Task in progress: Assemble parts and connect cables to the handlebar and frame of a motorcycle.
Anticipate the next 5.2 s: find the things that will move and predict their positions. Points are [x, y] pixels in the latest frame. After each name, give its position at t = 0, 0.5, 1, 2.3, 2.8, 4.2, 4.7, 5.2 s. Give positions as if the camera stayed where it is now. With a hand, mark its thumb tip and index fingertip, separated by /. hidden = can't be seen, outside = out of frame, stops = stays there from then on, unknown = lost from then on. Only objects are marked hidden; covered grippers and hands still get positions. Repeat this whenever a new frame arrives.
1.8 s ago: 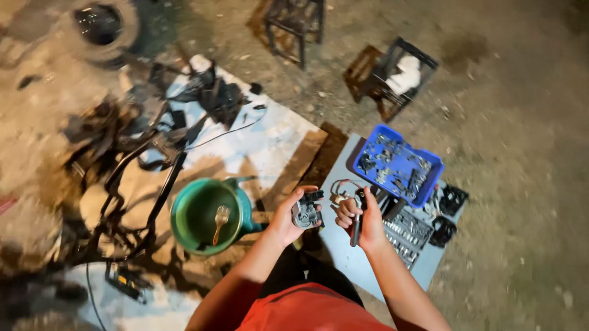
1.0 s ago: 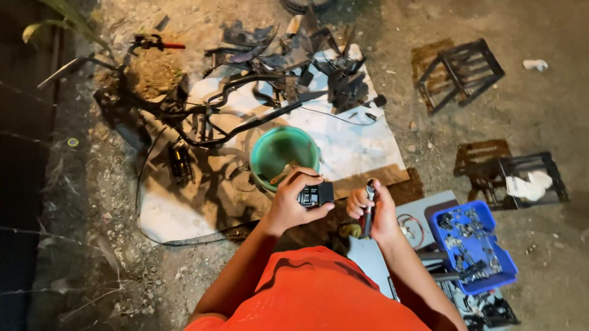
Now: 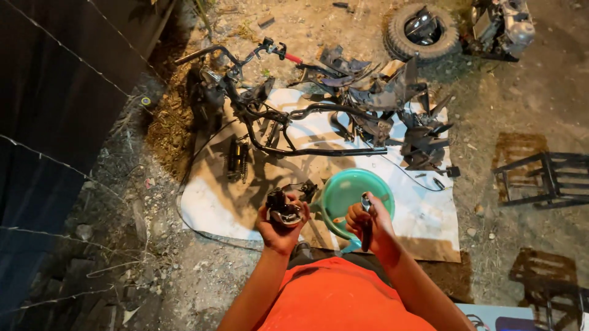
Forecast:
black and metal ignition lock assembly: [284, 210] [279, 142] [357, 103] [354, 78] [374, 68] [413, 5] outside outside
ratchet wrench with black handle: [366, 222] [392, 172] [465, 167] [479, 149] [478, 132] [471, 29] outside outside
left hand: [265, 203]/[280, 194] [266, 131]/[281, 132] [353, 89]/[362, 93] [350, 64]/[358, 68] [370, 53]/[374, 49] outside outside outside
right hand: [369, 192]/[371, 219] [410, 146]/[398, 170] [493, 145]/[473, 167] [504, 127]/[487, 146] [493, 109]/[483, 126] [480, 9]/[475, 27] outside outside

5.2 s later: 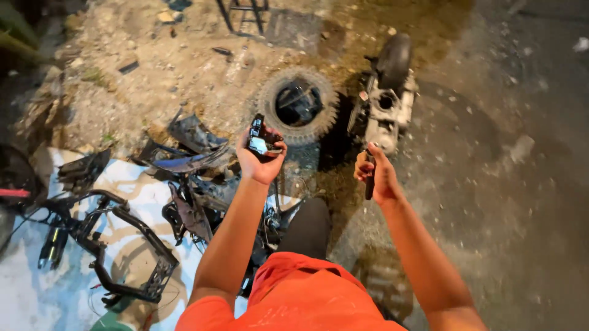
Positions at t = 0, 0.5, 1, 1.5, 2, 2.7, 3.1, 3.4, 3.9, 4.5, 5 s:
black and metal ignition lock assembly: [262, 140] [218, 46] [151, 11] outside outside outside outside outside outside [51, 150] [54, 151]
ratchet wrench with black handle: [370, 175] [314, 39] outside outside outside outside outside outside outside outside outside
motorcycle handlebar with red grip: [9, 195] [9, 195] [9, 195] [9, 195] [9, 195] [9, 195] [9, 195] [9, 195] [9, 195] outside outside
left hand: [249, 128]/[261, 125] [205, 42]/[215, 34] [135, 9]/[143, 4] outside [41, 8]/outside outside outside outside outside [41, 149]/[50, 172] [46, 153]/[58, 161]
right hand: [372, 144]/[375, 169] [309, 13]/[316, 32] outside outside outside outside outside outside outside outside outside

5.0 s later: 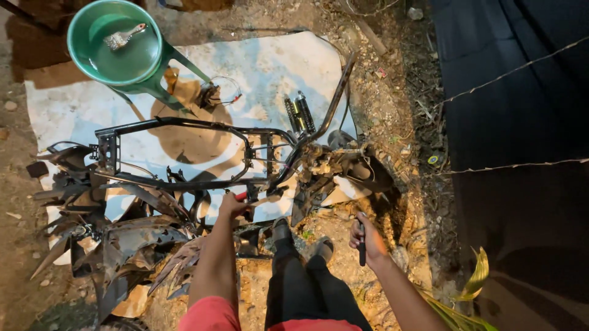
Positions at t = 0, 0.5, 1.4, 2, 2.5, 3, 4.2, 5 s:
black and metal ignition lock assembly: [245, 212] [243, 216] [252, 236] [305, 258] [380, 245] [400, 229] [301, 175] [306, 177]
ratchet wrench with black handle: [362, 242] [368, 194] [345, 90] [312, 70] [425, 166] [434, 230] hidden [367, 204]
motorcycle handlebar with red grip: [302, 144] [299, 146] [295, 150] [303, 140] [318, 141] [327, 135] [315, 141] [315, 141]
left hand: [251, 206]/[238, 201] [249, 211]/[237, 210] [259, 228]/[241, 214] [310, 252]/[296, 235] [384, 240]/[376, 214] [402, 224]/[395, 199] [291, 169]/[301, 166] [297, 172]/[308, 171]
right hand: [360, 213]/[364, 235] [378, 168]/[372, 190] [343, 78]/[340, 99] [299, 60]/[305, 79] [432, 152]/[425, 164] [460, 214]/[448, 211] [371, 163]/[367, 171] [378, 195]/[372, 201]

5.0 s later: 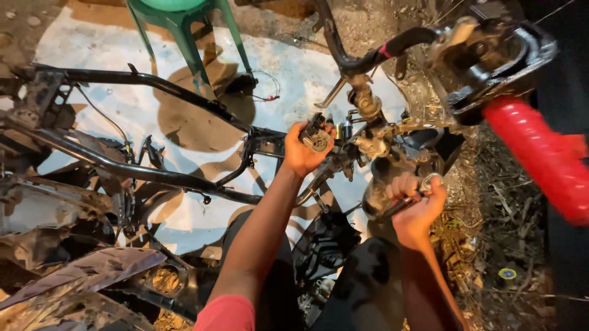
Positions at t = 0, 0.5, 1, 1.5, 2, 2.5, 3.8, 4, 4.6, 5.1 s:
black and metal ignition lock assembly: [316, 134] [333, 126] [323, 143] [352, 178] [360, 191] [362, 196] [355, 191] [354, 185] [344, 153] [352, 130]
ratchet wrench with black handle: [410, 198] [409, 206] [385, 210] [390, 204] [393, 185] [397, 195] [378, 198] [376, 192] [384, 189] [381, 191]
left hand: [305, 120]/[322, 122] [327, 112]/[336, 114] [318, 141]/[320, 127] [355, 181]/[348, 157] [368, 205]/[362, 181] [365, 218]/[382, 185] [355, 221]/[366, 168] [353, 218]/[363, 165] [348, 177]/[344, 130] [355, 153]/[355, 108]
right hand: [439, 177]/[419, 199] [433, 190]/[413, 210] [406, 181]/[393, 202] [402, 182]/[394, 203] [359, 200]/[363, 183] [362, 213]/[390, 204] [354, 220]/[375, 207] [352, 212]/[373, 202] [362, 202]/[386, 199] [362, 200]/[384, 200]

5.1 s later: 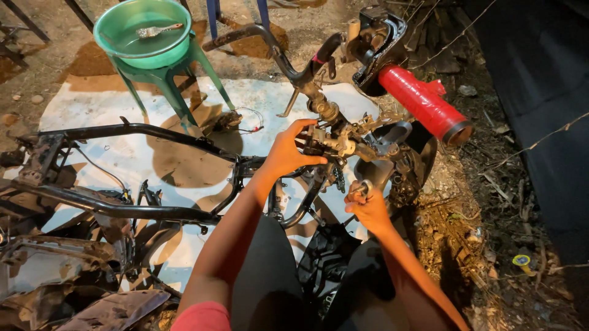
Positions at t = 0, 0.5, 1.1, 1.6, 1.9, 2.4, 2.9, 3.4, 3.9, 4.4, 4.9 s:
black and metal ignition lock assembly: [318, 143] [321, 143] [323, 141] [325, 138] [327, 143] [329, 146] [331, 145] [330, 146] [331, 149] [332, 145] [340, 144]
ratchet wrench with black handle: [359, 195] [362, 198] [369, 200] [368, 201] [367, 177] [357, 165] [347, 166] [352, 166] [353, 167] [382, 171] [396, 168]
left hand: [324, 162]/[317, 122] [332, 163]/[320, 123] [331, 163]/[319, 130] [331, 161]/[332, 134] [322, 136]/[325, 130] [321, 134]/[323, 130] [322, 129]/[325, 130] [320, 133]/[322, 133] [322, 138]/[324, 136] [323, 128]/[321, 123] [334, 129]/[335, 136]
right hand: [343, 206]/[363, 203] [346, 211]/[365, 206] [352, 203]/[370, 204] [354, 203]/[370, 206] [347, 175]/[356, 183] [333, 168]/[352, 174] [323, 163]/[342, 175] [329, 160]/[347, 175] [328, 163]/[346, 175] [357, 168]/[375, 181] [372, 165]/[389, 179]

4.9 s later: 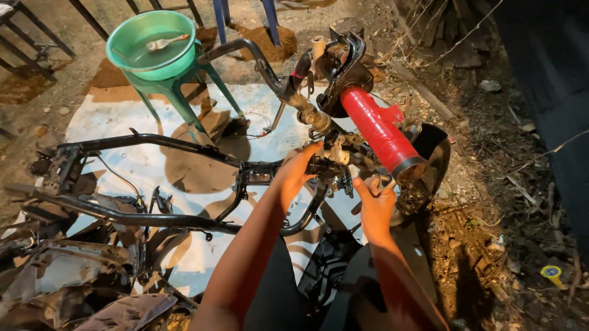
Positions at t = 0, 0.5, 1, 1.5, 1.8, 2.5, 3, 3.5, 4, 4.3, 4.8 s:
ratchet wrench with black handle: [382, 184] [375, 192] [378, 195] [375, 199] [363, 215] [353, 227] [360, 232] [348, 240] [371, 209] [347, 142] [330, 135]
left hand: [319, 143]/[324, 149] [322, 141]/[326, 144] [321, 138]/[326, 144] [294, 146]/[290, 142] [320, 213]/[327, 211] [338, 208]/[347, 203] [331, 199]/[342, 207] [330, 198]/[345, 202] [316, 192]/[317, 194] [302, 146]/[302, 144] [307, 145]/[313, 159]
right hand: [357, 180]/[375, 194] [380, 164]/[377, 184] [386, 167]/[386, 185] [388, 168]/[386, 189] [378, 189]/[369, 203] [357, 207]/[332, 210] [347, 241]/[342, 229] [345, 242]/[339, 227] [354, 203]/[352, 195] [342, 145]/[339, 140] [332, 144]/[330, 136]

